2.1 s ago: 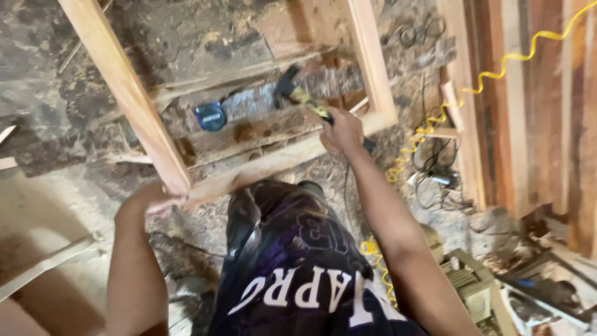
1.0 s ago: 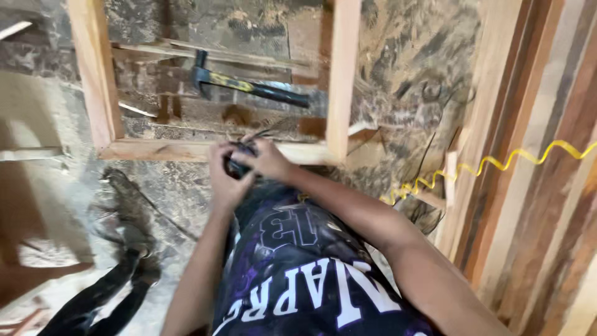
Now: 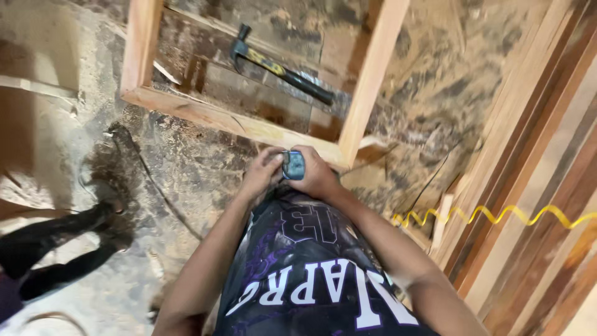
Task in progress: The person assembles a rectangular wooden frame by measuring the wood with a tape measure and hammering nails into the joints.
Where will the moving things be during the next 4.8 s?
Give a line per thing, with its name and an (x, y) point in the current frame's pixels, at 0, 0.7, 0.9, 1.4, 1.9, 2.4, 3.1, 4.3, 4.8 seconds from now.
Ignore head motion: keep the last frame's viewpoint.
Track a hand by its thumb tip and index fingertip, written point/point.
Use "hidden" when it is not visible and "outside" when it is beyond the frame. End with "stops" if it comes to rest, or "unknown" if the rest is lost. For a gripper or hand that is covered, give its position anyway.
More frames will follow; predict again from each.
blue tape measure: (294, 165) (290, 150) (309, 155) (367, 187) (368, 173) (366, 169) (363, 169) (368, 169) (260, 98)
left hand: (281, 158)/(284, 153) (277, 160)/(275, 145) (236, 151)/(241, 143) (127, 90)/(129, 91) (129, 95)/(122, 90) (168, 149)/(153, 146) (215, 157)/(204, 149) (104, 134)/(112, 127) (230, 81)/(237, 84)
right hand: (288, 183)/(292, 151) (280, 153)/(285, 143) (299, 160)/(312, 152) (360, 182)/(372, 183) (358, 171)/(370, 170) (365, 166)/(371, 167) (362, 168)/(371, 170) (358, 169)/(369, 163) (245, 108)/(265, 82)

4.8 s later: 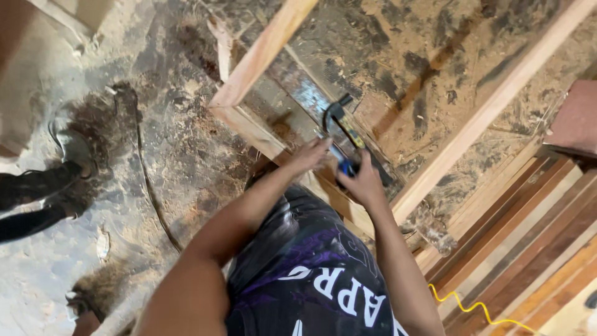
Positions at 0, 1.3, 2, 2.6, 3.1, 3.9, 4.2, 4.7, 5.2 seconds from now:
claw hammer with black and yellow handle: (353, 135) (349, 147) (249, 251) (185, 190) (171, 122) (168, 112) (91, 176) (159, 113) (147, 125)
blue tape measure: (347, 168) (299, 87) stops
left hand: (323, 140)/(319, 137) (237, 71)/(231, 65) (255, 68)/(237, 80) (240, 78)/(222, 80) (219, 92)/(246, 90) (224, 84)/(245, 86) (222, 85)/(246, 86) (228, 86)/(249, 86) (220, 81)/(249, 84)
right hand: (336, 175)/(356, 156) (349, 158)/(362, 153) (242, 242)/(237, 245) (180, 182)/(176, 180) (162, 112)/(160, 109) (157, 95)/(159, 94) (97, 163)/(101, 164) (150, 106)/(156, 104) (136, 108)/(140, 110)

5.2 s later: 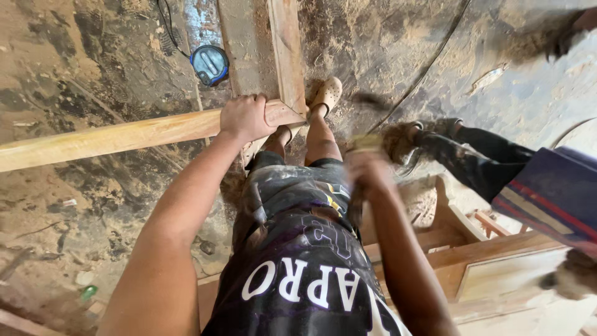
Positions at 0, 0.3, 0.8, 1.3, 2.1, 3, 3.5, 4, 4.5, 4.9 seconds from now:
claw hammer with black and yellow handle: (362, 145) (335, 144) (356, 146) (354, 142) (353, 127) outside outside outside outside outside
left hand: (280, 129)/(259, 106) (277, 128)/(258, 107) (279, 128)/(256, 108) (275, 128)/(258, 107) (275, 129)/(262, 108) (289, 44)/(277, 58) (275, 42)/(260, 52) (246, 126)/(250, 128) (241, 118)/(260, 125) (249, 110)/(263, 112)
right hand: (355, 162)/(355, 158) (333, 157)/(327, 154) (346, 152)/(347, 148) (351, 150)/(348, 147) (355, 138)/(348, 138) outside outside outside outside outside

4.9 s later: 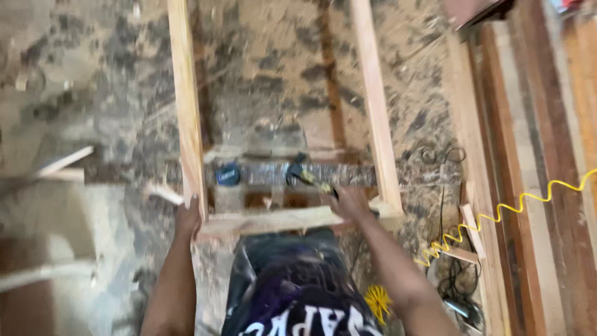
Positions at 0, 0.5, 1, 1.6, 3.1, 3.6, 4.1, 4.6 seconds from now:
claw hammer with black and yellow handle: (322, 187) (313, 175) (321, 177) stops
blue tape measure: (227, 175) (227, 175) (227, 175) (227, 177) (331, 230) (385, 220) (419, 204) (414, 205)
left hand: (194, 194)/(194, 204) (176, 242)/(185, 241) (187, 223)/(175, 218) (239, 187)/(223, 166) (177, 233)/(174, 223) (188, 228)/(180, 221) (178, 233)/(172, 231) (204, 234)/(188, 226)
right hand: (327, 197)/(334, 192) (325, 183)/(322, 171) (331, 187)/(334, 172) (332, 186)/(334, 173) (327, 234)/(339, 229) (380, 221)/(389, 217) (414, 206)/(421, 200) (412, 204)/(416, 199)

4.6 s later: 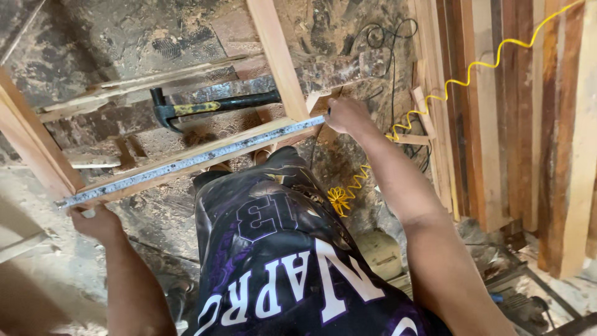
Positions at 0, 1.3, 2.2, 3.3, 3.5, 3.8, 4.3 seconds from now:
claw hammer with black and yellow handle: (210, 106) (210, 106) (210, 104) (452, 78) (483, 37) outside outside
blue tape measure: (331, 116) (315, 122) (331, 190) (441, 136) (468, 103) (505, 54) outside
left hand: (99, 201)/(74, 198) (77, 192)/(81, 185) (198, 118)/(208, 98) (463, 81)/(470, 75) (479, 36)/(485, 32) outside outside
right hand: (326, 116)/(333, 107) (298, 130)/(307, 122) (336, 170)/(348, 169) (454, 114)/(443, 107) (485, 74)/(473, 73) (537, 7)/(524, 6) outside

